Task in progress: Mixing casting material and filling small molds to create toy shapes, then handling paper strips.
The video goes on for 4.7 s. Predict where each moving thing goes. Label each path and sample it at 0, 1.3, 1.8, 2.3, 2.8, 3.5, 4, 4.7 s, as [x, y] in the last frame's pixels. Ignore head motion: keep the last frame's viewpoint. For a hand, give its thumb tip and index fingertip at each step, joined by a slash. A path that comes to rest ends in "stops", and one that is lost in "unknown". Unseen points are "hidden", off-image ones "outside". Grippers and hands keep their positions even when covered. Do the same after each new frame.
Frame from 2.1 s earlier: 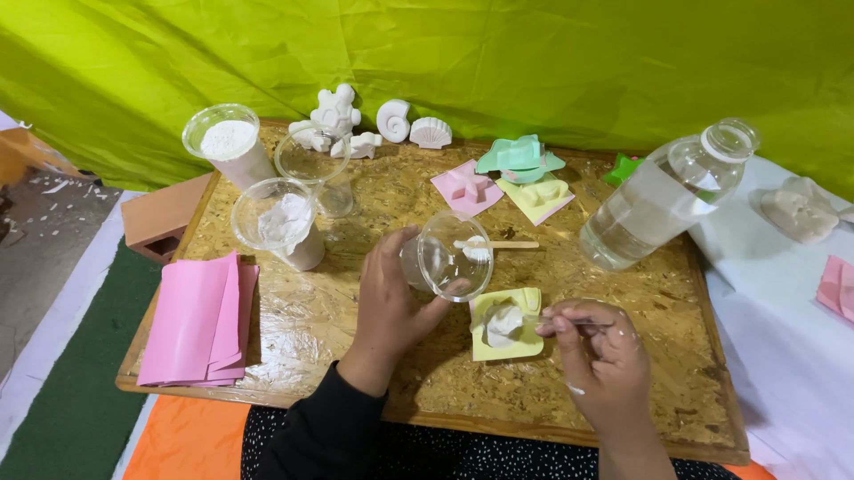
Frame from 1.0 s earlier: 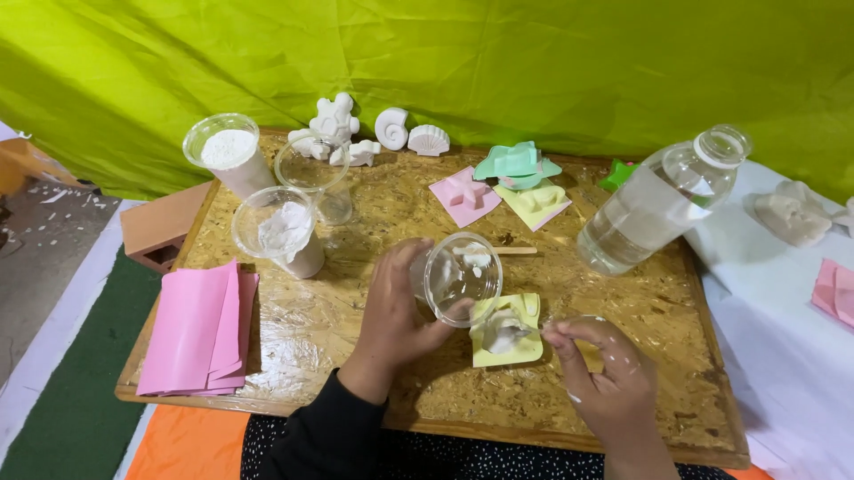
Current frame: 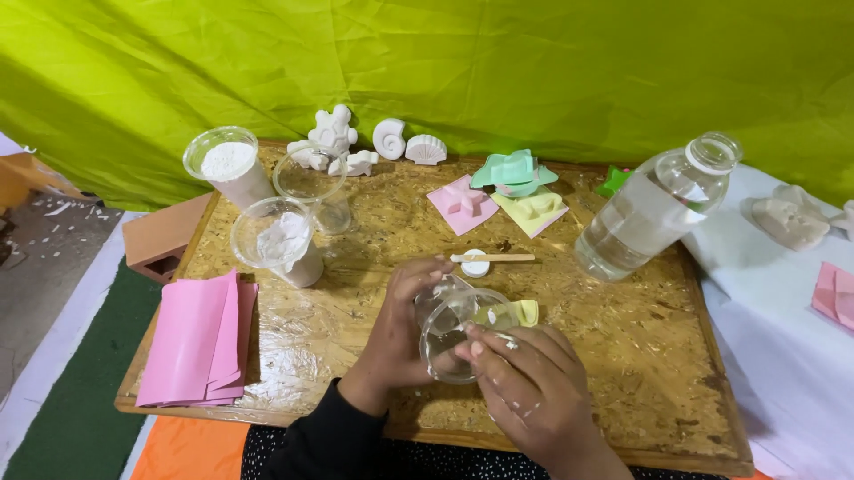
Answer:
clear plastic mixing cup: [460, 327] [459, 333] [463, 326] [447, 322] [446, 303] [439, 307] [435, 301] [460, 322]
clear plastic spoon: [470, 327] [468, 332] [482, 331] [476, 320] [468, 316] [470, 315] [501, 309] [524, 319]
left hand: [472, 352]/[442, 276] [473, 346]/[445, 284] [471, 339]/[441, 284] [450, 305]/[407, 322] [439, 300]/[405, 330] [439, 298]/[394, 306] [447, 306]/[376, 249] [467, 323]/[417, 269]
right hand: [477, 351]/[473, 343] [495, 342]/[474, 343] [477, 349]/[482, 345] [505, 314]/[512, 328] [489, 321]/[511, 335] [505, 321]/[514, 342] [538, 317]/[538, 336] [555, 320]/[573, 332]

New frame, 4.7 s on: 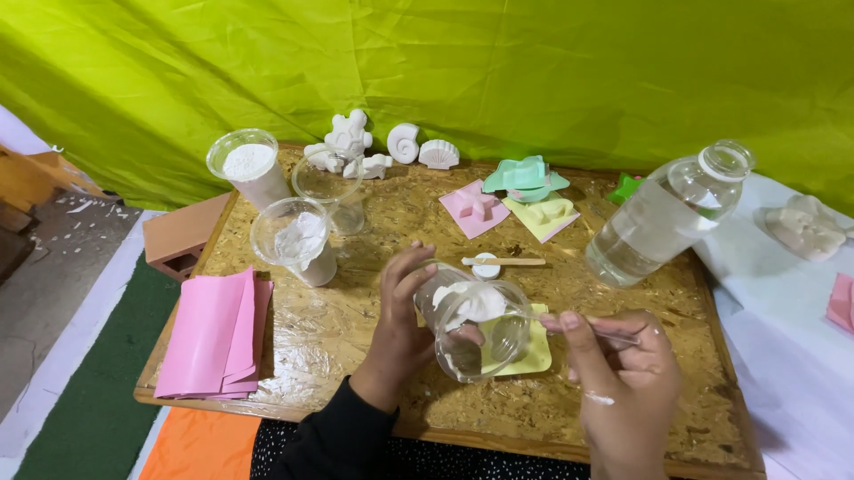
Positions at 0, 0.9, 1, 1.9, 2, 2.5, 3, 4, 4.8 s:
clear plastic mixing cup: [474, 320] [484, 333] [484, 332] [482, 327] [482, 325] [475, 320] [421, 265] [397, 278] [397, 278]
clear plastic spoon: [536, 319] [528, 333] [532, 333] [533, 335] [530, 343] [507, 346] [570, 319] [527, 329] [523, 323]
left hand: [479, 323]/[432, 268] [456, 312]/[458, 283] [456, 315]/[465, 287] [447, 299]/[452, 286] [448, 301]/[452, 285] [429, 294]/[447, 283] [446, 302]/[407, 246] [528, 358]/[520, 322] [524, 330]/[521, 319]
right hand: [567, 320]/[586, 333] [525, 341]/[541, 339] [531, 349]/[540, 348] [545, 350]/[558, 352] [538, 359]/[549, 354] [524, 348]/[517, 346] [611, 325]/[617, 339] [546, 332]/[520, 307] [524, 270]/[514, 247]

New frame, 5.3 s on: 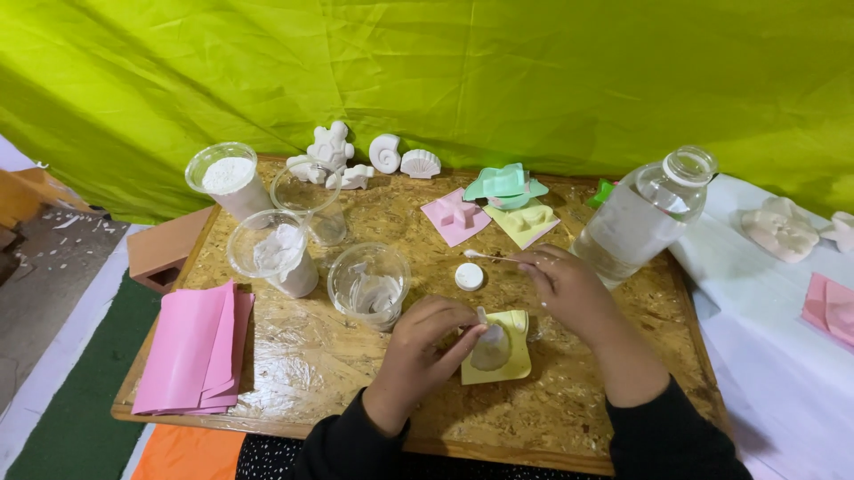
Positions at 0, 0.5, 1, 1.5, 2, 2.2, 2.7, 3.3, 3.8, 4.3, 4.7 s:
clear plastic spoon: [486, 331] [487, 334] [487, 336] [487, 335] [488, 334] [487, 333] [486, 332] [486, 331] [475, 313] [473, 317] [481, 357]
wooden craft stick: [507, 259] [527, 335] [526, 336] [528, 334] [525, 337] [529, 332] [528, 338] [525, 337] [525, 345] [522, 340] [539, 353]
left hand: [485, 332]/[480, 323] [484, 334]/[481, 324] [488, 336]/[484, 330] [487, 336]/[484, 331] [486, 335]/[483, 328] [486, 335]/[483, 328] [486, 333]/[483, 323] [487, 336]/[485, 322] [476, 327]/[473, 317] [473, 326]/[470, 319] [477, 354]/[481, 355]
right hand: [528, 270]/[511, 257] [553, 345]/[538, 332] [563, 347]/[535, 337] [564, 344]/[544, 333] [555, 346]/[534, 333] [562, 342]/[543, 333] [558, 342]/[541, 334] [557, 343]/[534, 332] [556, 348]/[527, 337] [543, 348]/[523, 339] [576, 366]/[554, 359]

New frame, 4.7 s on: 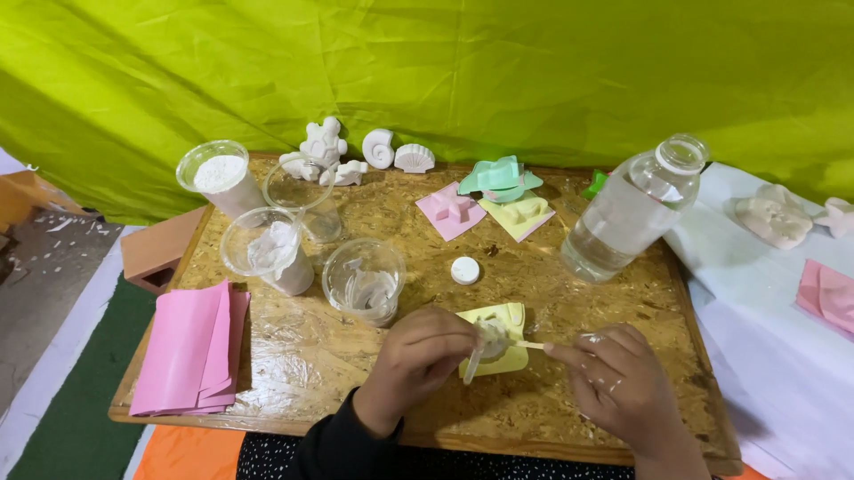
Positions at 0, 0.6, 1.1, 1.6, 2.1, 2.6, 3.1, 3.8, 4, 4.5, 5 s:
clear plastic spoon: [478, 351] [484, 348] [480, 331] [465, 317] stops
wooden craft stick: [536, 345] [527, 347] [528, 340] [512, 370] [524, 354] [525, 334] [524, 331] [517, 341] [515, 336] [537, 335] [520, 336]
left hand: [474, 348]/[478, 348] [480, 346]/[485, 347] [477, 341]/[475, 331] [467, 327]/[464, 319] stops
right hand: [574, 357]/[551, 351] [543, 371]/[537, 351] [552, 362]/[541, 345] [539, 388]/[514, 371] [547, 371]/[526, 353] [552, 354]/[527, 336] [563, 355]/[530, 338] [542, 359]/[518, 344] [536, 351]/[514, 334] [569, 358]/[558, 344] [547, 352]/[526, 341]

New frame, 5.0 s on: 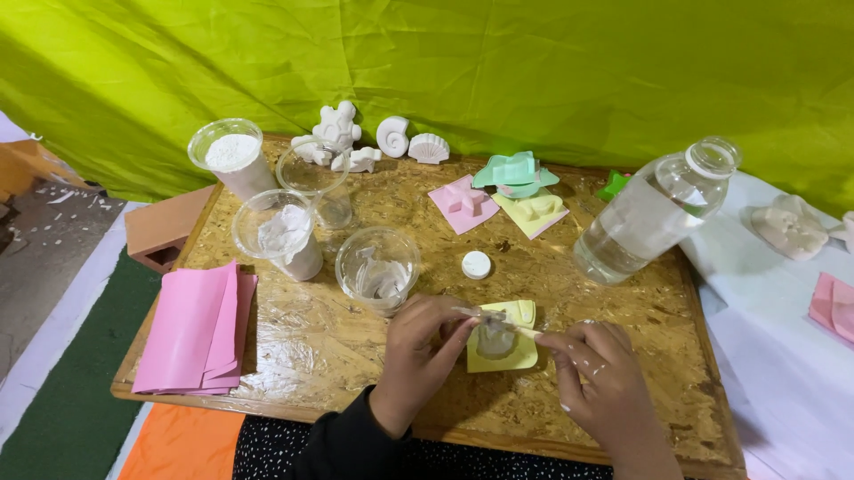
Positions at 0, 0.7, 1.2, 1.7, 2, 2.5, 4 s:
clear plastic spoon: [476, 313] [334, 270] [354, 239] [363, 258] [361, 277] stops
wooden craft stick: [532, 333] [511, 263] [511, 263] [494, 259] stops
left hand: [479, 324]/[479, 311] [337, 276]/[332, 280] [361, 245]/[354, 248] [360, 248]/[360, 252] [365, 317]/[352, 298] [461, 329]/[466, 323] [487, 419]/[507, 362]
right hand: [559, 352]/[539, 339] [526, 267]/[522, 267] [524, 264]/[525, 261] [502, 254]/[500, 248] [519, 250]/[517, 235] [533, 318]/[526, 299] [535, 322]/[525, 306]

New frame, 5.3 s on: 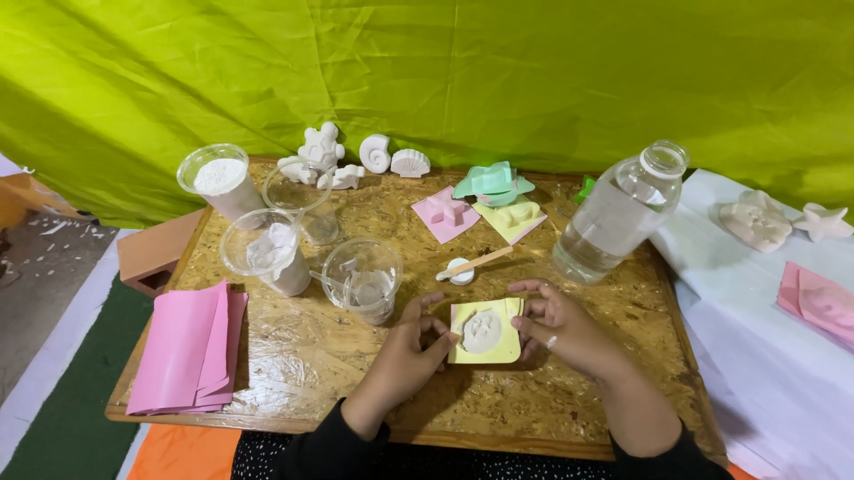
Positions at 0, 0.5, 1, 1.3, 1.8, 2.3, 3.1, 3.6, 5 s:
left hand: [459, 335]/[445, 294] [455, 333]/[451, 349] [454, 333]/[444, 351] [453, 330]/[446, 347] [454, 334]/[447, 352] [452, 333]/[452, 306] [450, 331]/[447, 345] [448, 329]/[444, 312] [445, 324]/[436, 310]

